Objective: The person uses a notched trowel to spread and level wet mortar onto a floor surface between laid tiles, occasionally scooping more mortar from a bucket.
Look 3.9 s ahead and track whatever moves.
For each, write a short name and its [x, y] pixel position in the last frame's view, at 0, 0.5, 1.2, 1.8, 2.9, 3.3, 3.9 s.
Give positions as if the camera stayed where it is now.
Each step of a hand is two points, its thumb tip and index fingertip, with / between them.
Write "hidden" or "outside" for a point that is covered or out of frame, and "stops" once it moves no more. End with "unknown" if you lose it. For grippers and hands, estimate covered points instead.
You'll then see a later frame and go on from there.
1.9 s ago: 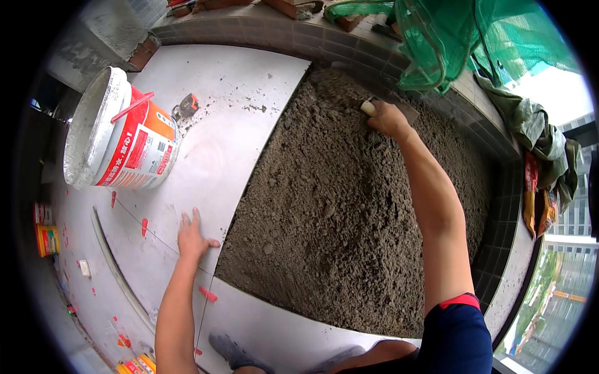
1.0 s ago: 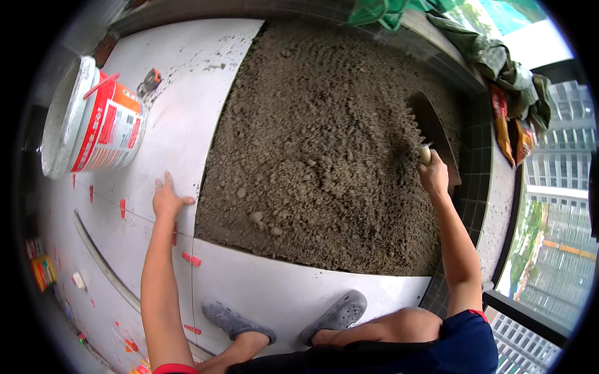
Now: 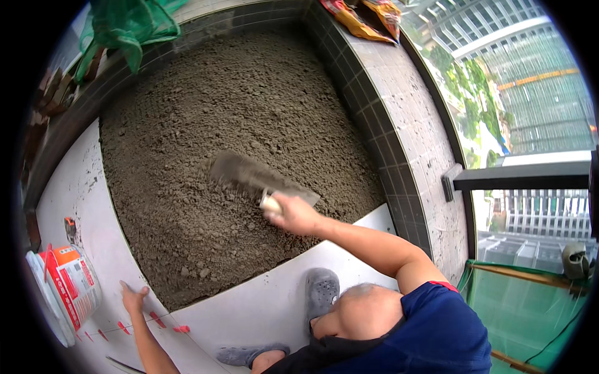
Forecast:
notched steel trowel with wooden handle: [265, 184] [341, 163] [363, 212] [338, 182] [283, 78] [292, 81] [309, 61]
left hand: [146, 292]/[119, 280] [143, 288]/[116, 278] [139, 288]/[115, 277] [140, 288]/[122, 291] [144, 297]/[125, 299] stops
right hand: [268, 216]/[273, 204] [324, 183]/[333, 180] [361, 234]/[362, 234] [342, 184]/[335, 192] [281, 94]/[289, 91] [291, 94]/[300, 96] [314, 52]/[322, 54]

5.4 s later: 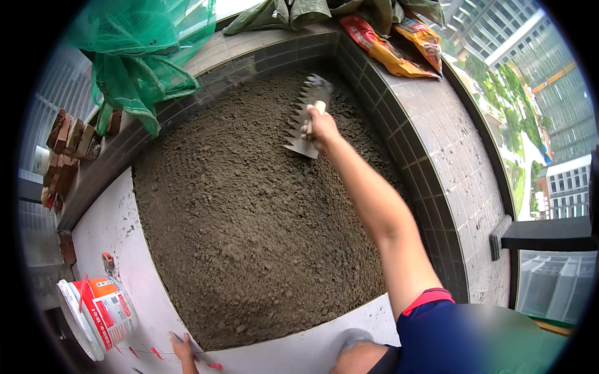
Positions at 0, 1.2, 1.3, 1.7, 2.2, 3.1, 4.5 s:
notched steel trowel with wooden handle: [311, 114] [341, 85] [339, 89] [275, 112] [204, 145] [254, 104] [325, 241]
right hand: [311, 106]/[310, 115] [345, 78]/[357, 77] [341, 81]/[353, 82] [274, 101]/[288, 104] [199, 143]/[209, 149] [259, 129]/[258, 116] [334, 264]/[339, 253]

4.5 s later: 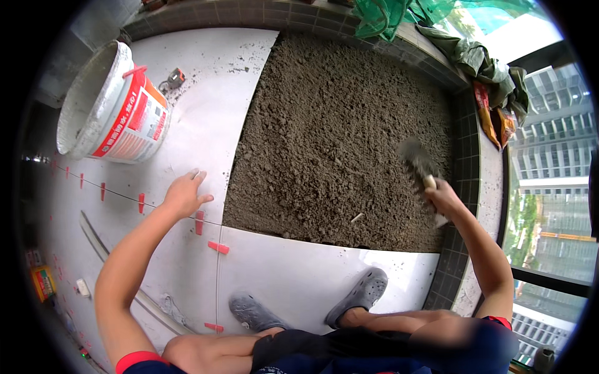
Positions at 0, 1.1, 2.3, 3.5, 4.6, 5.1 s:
notched steel trowel with wooden handle: [424, 178] [351, 231] [372, 160] [189, 23] [319, 175] [299, 88]
left hand: [211, 199]/[203, 175] [342, 204]/[338, 172] [113, 115]/[104, 113] [106, 115]/[97, 108] [96, 106]/[94, 120] [95, 111]/[96, 122]
right hand: [422, 195]/[424, 191] [349, 230]/[351, 231] [386, 188]/[392, 183] [188, 19]/[214, 6] [326, 181]/[329, 182] [340, 127]/[353, 121]

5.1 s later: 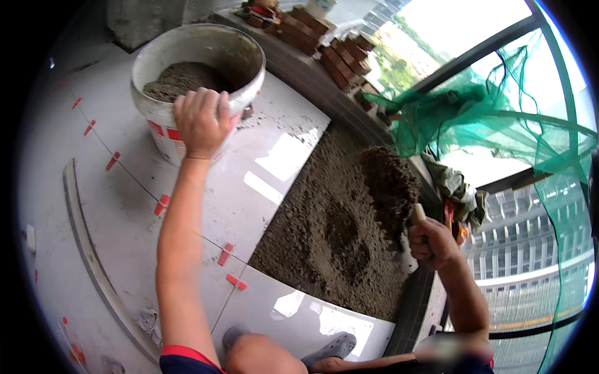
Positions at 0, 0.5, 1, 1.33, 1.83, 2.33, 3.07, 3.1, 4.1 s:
notched steel trowel with wooden handle: [398, 201] [252, 51] [382, 165] [393, 294] [355, 258] [389, 250] [271, 48] [255, 51] [339, 261]
left hand: [228, 94]/[218, 105] [226, 111]/[222, 106] [230, 102]/[227, 95] [200, 89]/[193, 86] [206, 86]/[195, 89] [229, 90]/[217, 99] [231, 104]/[224, 112] [230, 104]/[224, 112] [208, 88]/[202, 90]
right hand: [413, 229]/[419, 228] [265, 30]/[266, 39] [412, 179]/[405, 178] [397, 299]/[398, 300] [356, 258]/[356, 260] [394, 262]/[399, 262] [286, 37]/[291, 44] [274, 39]/[283, 44] [340, 262]/[342, 267]

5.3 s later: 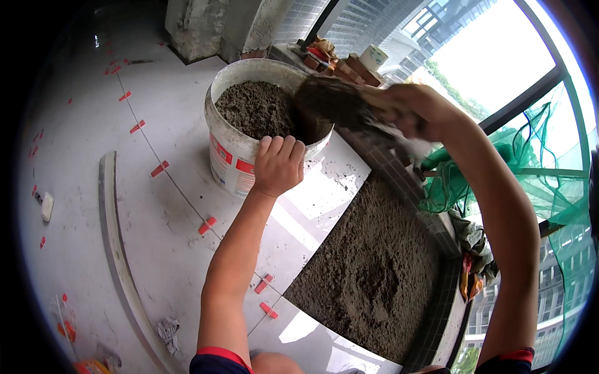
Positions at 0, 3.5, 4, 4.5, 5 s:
notched steel trowel with wooden handle: [356, 110] [353, 308] [399, 348] [402, 334] [374, 259]
right hand: [385, 99]/[382, 111] [349, 323]/[348, 325] [394, 352]/[395, 355] [413, 336]/[402, 342] [386, 257]/[378, 270]

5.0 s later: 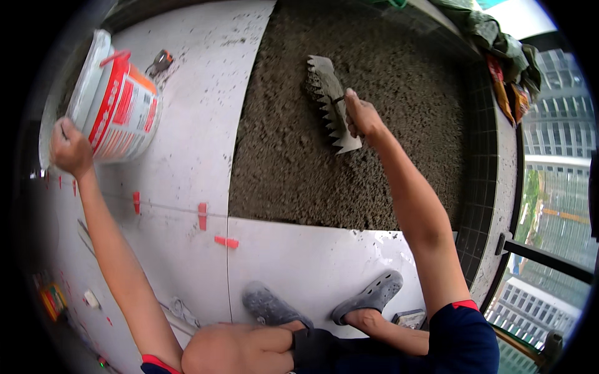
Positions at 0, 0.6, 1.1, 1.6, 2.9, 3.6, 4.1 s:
notched steel trowel with wooden handle: [334, 103] [295, 206] [279, 191] [300, 60] [432, 77] [346, 32] [275, 21]
left hand: [65, 118]/[63, 117] [71, 112]/[71, 109] [74, 115]/[73, 116] [68, 125]/[66, 125] [63, 146]/[57, 146] stops
right hand: [351, 92]/[352, 115] [307, 208]/[322, 209] [290, 216]/[300, 205] [306, 75]/[320, 70] [433, 66]/[437, 76] [356, 21]/[349, 32] [277, 8]/[272, 18]

